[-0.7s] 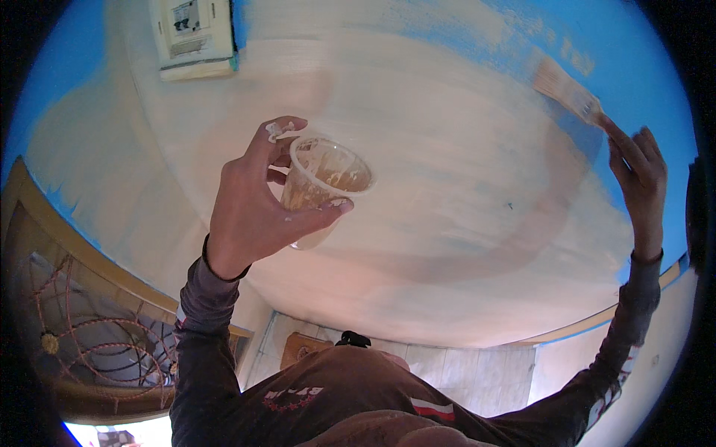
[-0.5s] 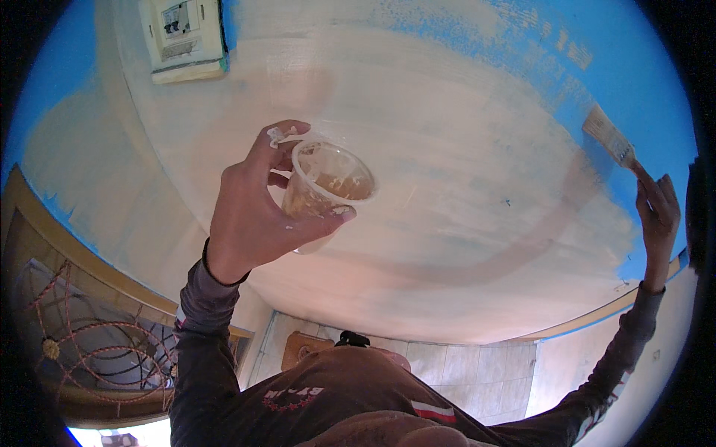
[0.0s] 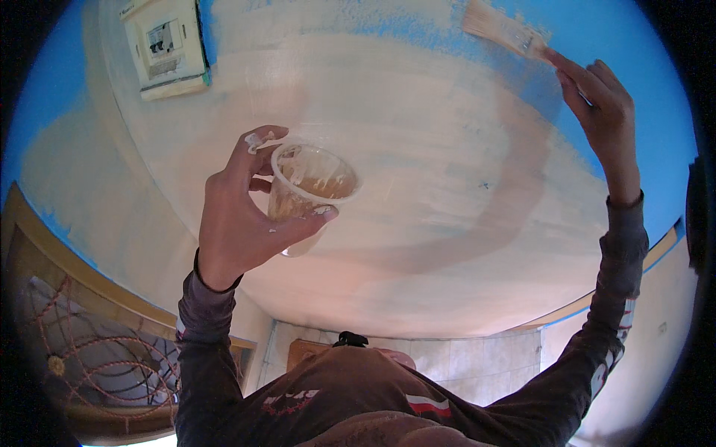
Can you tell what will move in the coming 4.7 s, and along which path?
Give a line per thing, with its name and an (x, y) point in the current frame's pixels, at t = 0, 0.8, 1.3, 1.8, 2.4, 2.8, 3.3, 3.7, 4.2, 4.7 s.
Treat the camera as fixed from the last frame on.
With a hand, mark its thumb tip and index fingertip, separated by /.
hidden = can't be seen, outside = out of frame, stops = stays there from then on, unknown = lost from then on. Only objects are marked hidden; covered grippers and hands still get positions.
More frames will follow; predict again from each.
clear plastic paint cup: (309, 193) (304, 195) (313, 185) (307, 187) (315, 222) (333, 256) (341, 262) (341, 262) (298, 152) (308, 116)
flat paintbrush: (524, 40) (509, 40) outside (609, 127) (413, 217) (358, 248) (353, 256) (357, 261) (365, 110) outside
left hand: (327, 208)/(283, 131) (326, 209)/(283, 134) (329, 208)/(288, 131) (328, 223)/(290, 143) (330, 252)/(303, 190) (346, 280)/(332, 227) (351, 282)/(335, 230) (351, 282)/(331, 229) (326, 162)/(273, 99) (334, 109)/(276, 58)
right hand: (566, 83)/(555, 55) (557, 85)/(546, 56) (474, 17)/outside (629, 152)/(624, 134) (448, 231)/(438, 210) (386, 254)/(376, 243) (370, 264)/(365, 258) (373, 266)/(366, 259) (418, 119)/(403, 101) outside

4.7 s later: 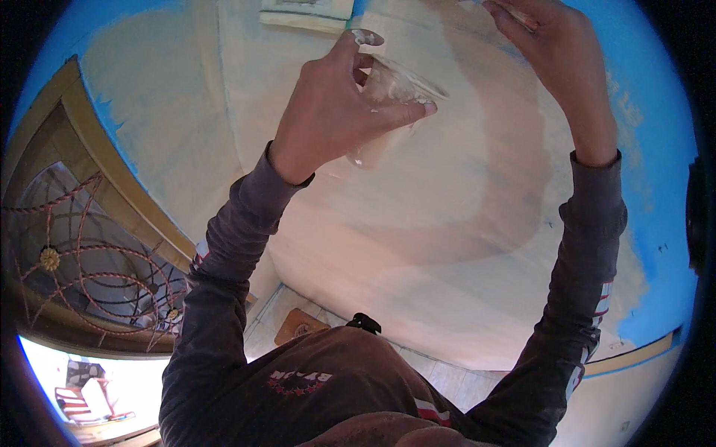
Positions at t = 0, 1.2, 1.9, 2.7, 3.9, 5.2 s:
clear plastic paint cup: (392, 108) (385, 100) (371, 116) (383, 121) (384, 118) (397, 124)
flat paintbrush: (475, 3) outside (544, 45) (619, 120) (598, 23) (648, 67)
left hand: (417, 110)/(376, 45) (411, 108)/(370, 43) (393, 127)/(360, 65) (400, 135)/(372, 73) (398, 130)/(361, 70) (420, 138)/(388, 72)
right hand: (495, 13)/outside outside (591, 95)/(579, 63) (646, 164)/(644, 142) (605, 63)/(599, 43) unknown

